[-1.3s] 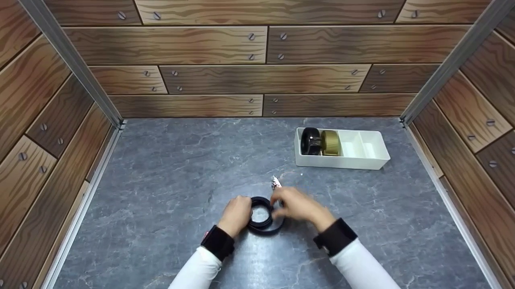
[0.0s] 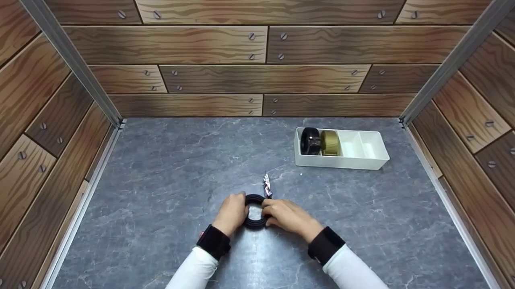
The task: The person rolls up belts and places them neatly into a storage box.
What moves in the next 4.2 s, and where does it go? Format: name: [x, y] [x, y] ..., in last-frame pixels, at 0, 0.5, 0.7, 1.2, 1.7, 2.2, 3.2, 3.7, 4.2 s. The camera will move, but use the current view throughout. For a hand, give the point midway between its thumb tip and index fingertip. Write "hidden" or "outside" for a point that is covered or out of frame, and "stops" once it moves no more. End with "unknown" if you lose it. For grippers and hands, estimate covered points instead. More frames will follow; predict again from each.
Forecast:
black belt with silver buckle: [256, 211] [255, 212] [255, 208] [261, 199] [263, 200] [262, 192] [267, 192] [309, 166] [350, 133]
left hand: [253, 206] [254, 199] [254, 199] [266, 202] [265, 201] [262, 190] [264, 186] [248, 193] [240, 197]
right hand: [271, 223] [269, 224] [270, 221] [274, 204] [274, 201] [281, 191] [281, 188] [321, 164] [363, 133]

